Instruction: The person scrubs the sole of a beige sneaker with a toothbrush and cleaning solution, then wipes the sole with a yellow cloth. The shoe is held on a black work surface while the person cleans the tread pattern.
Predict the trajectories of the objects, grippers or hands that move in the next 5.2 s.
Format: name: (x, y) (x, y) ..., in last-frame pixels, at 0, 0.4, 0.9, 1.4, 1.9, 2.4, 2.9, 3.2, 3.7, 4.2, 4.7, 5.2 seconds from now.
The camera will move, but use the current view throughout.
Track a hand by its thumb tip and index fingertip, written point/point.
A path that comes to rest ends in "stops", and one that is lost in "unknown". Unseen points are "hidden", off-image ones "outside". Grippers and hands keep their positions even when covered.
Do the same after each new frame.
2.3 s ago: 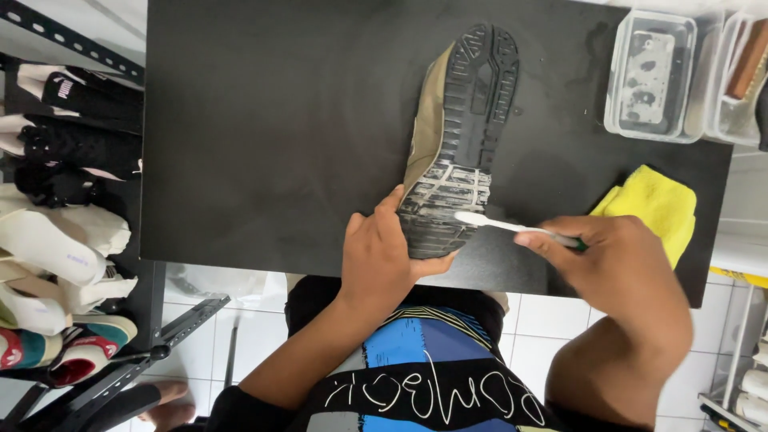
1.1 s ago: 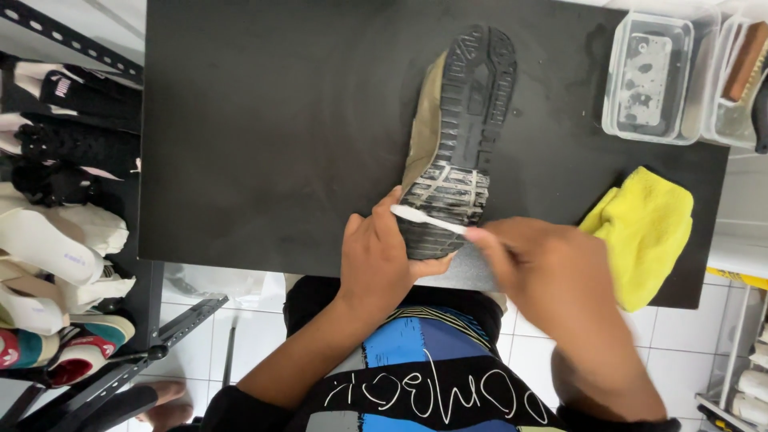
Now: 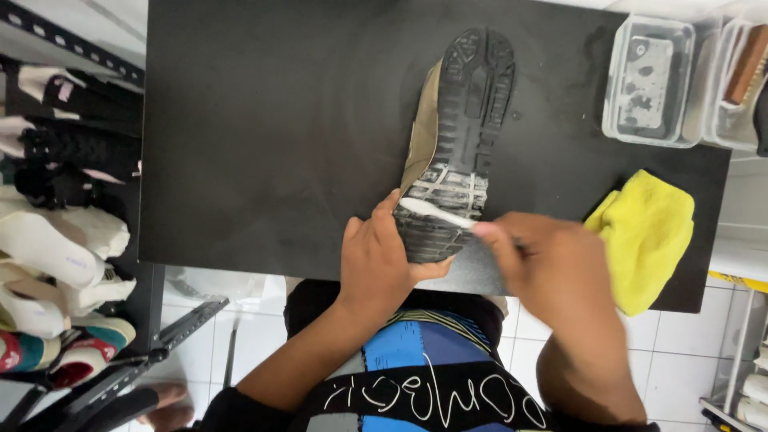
white and teal toothbrush: (466, 223) (469, 222) (507, 224) (537, 223) (546, 220) (512, 215) (523, 209) (482, 200) (524, 205) (546, 204) (533, 194) (508, 192)
right hand: (478, 228)/(492, 250) (483, 226)/(498, 250) (523, 225)/(526, 247) (557, 225)/(556, 246) (561, 220)/(565, 249) (530, 217)/(539, 247) (540, 213)/(543, 238) (504, 203)/(523, 229) (542, 210)/(548, 227) (565, 204)/(565, 232) (548, 195)/(550, 218) (523, 193)/(530, 220)

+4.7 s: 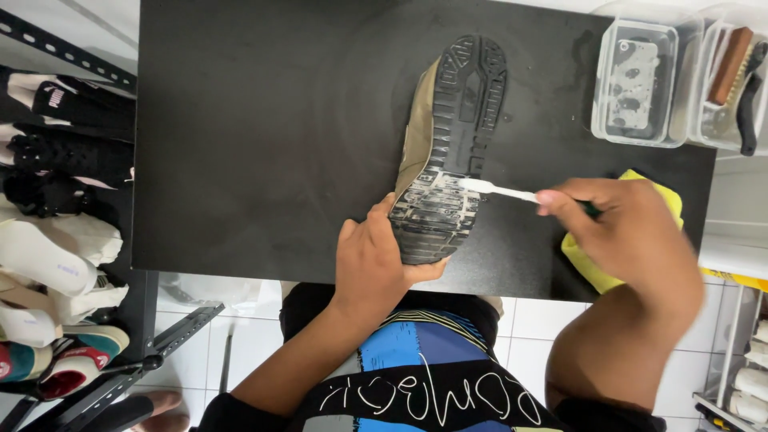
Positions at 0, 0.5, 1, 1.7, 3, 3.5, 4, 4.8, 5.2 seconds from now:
white and teal toothbrush: (529, 197) (505, 195) (480, 202) outside (734, 128) stops
yellow cloth: (630, 222) (630, 222) (630, 222) (630, 222) (630, 222) (561, 235) (452, 170) (474, 177) (480, 160)
right hand: (544, 197)/(546, 220) (520, 195)/(527, 222) (490, 205)/(487, 222) outside (638, 230)/(690, 206) (528, 253)/(541, 218) (436, 206)/(421, 168) (461, 206)/(445, 195) (469, 189)/(456, 174)

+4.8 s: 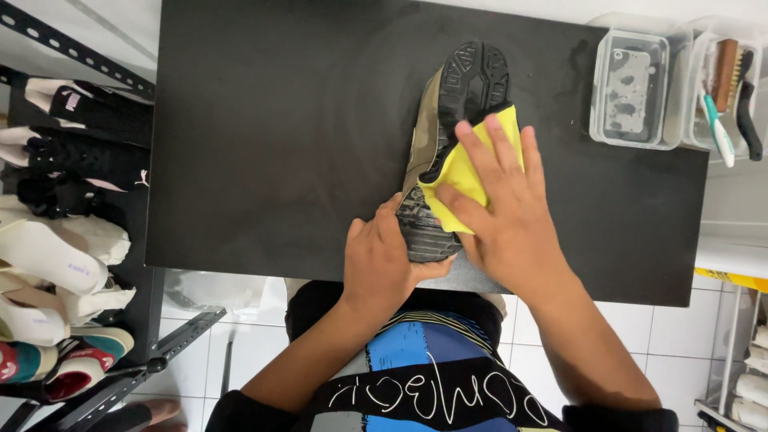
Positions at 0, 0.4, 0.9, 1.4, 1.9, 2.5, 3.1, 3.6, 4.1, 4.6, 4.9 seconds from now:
yellow cloth: (470, 172) (474, 155) (530, 164) (428, 264) (498, 206) (451, 212) (487, 201) (453, 219) (459, 232) (438, 228) (444, 233)
left hand: (464, 258)/(398, 202) (462, 260)/(396, 203) (450, 246)/(397, 205) (432, 245)/(403, 204) (454, 254)/(398, 206) (451, 252)/(404, 202) (454, 255)/(399, 202) (453, 258)/(399, 204) (444, 250)/(398, 206) (428, 238)/(399, 209) (445, 251)/(403, 205)
right hand: (458, 203)/(442, 191) (466, 186)/(453, 170) (543, 173)/(553, 125) (426, 293)/(409, 271) (503, 207)/(481, 195) (448, 219)/(432, 197) (491, 209)/(479, 188) (445, 230)/(422, 212) (429, 249)/(409, 234) (426, 233)/(403, 211) (442, 244)/(432, 218)

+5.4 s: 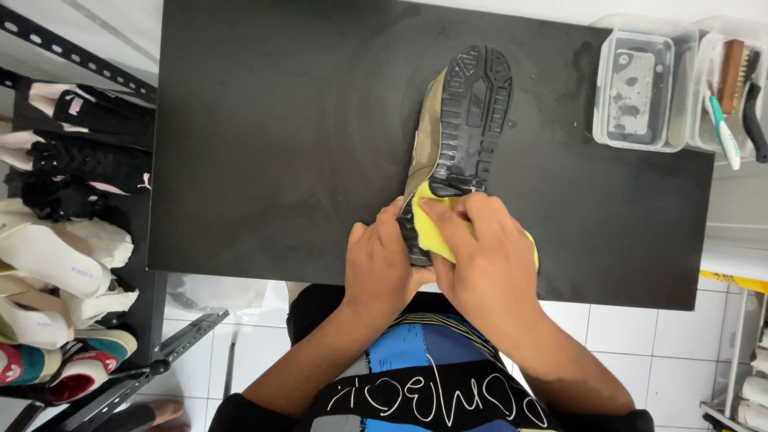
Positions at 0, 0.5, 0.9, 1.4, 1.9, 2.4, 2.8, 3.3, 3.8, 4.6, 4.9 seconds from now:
yellow cloth: (444, 224) (440, 214) (474, 204) (454, 204) (449, 192) (475, 207) (484, 212) (457, 229) (440, 238) (483, 251) (436, 246)
right hand: (444, 235)/(429, 210) (436, 222)/(421, 192) (474, 216)/(472, 190) (454, 209)/(442, 187) (454, 203)/(436, 179) (473, 212)/(458, 193) (483, 221)/(471, 201) (456, 241)/(445, 218) (437, 251)/(428, 225) (485, 253)/(472, 237) (439, 252)/(429, 232)

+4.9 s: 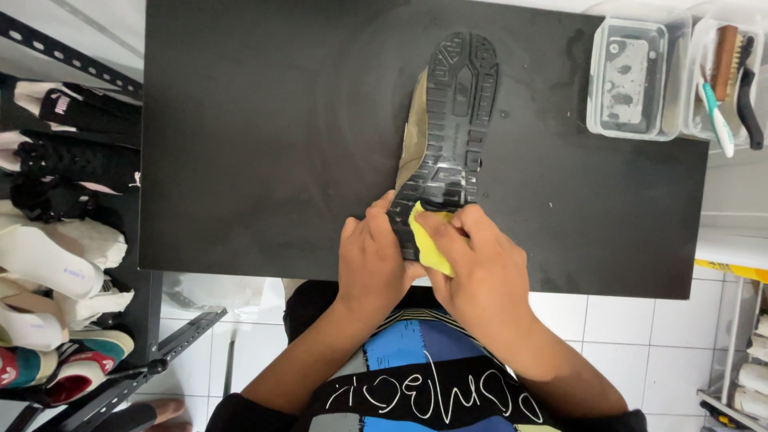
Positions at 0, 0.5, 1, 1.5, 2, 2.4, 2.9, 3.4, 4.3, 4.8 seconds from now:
yellow cloth: (430, 239) (421, 245) (451, 249) (449, 251) (492, 241) (465, 245) (484, 226) (503, 233) (519, 222) (512, 199)
left hand: (444, 248)/(393, 200) (426, 233)/(391, 198) (457, 272)/(392, 198) (436, 242)/(393, 195) (448, 246)/(393, 202) (452, 251)/(392, 200) (448, 244)/(394, 199) stops
right hand: (434, 244)/(423, 224) (423, 249)/(418, 235) (457, 264)/(439, 224) (454, 263)/(437, 237) (490, 240)/(480, 223) (461, 244)/(459, 223) (483, 225)/(469, 211) (509, 243)/(488, 229) (515, 237)/(492, 209) (515, 211)/(508, 188)

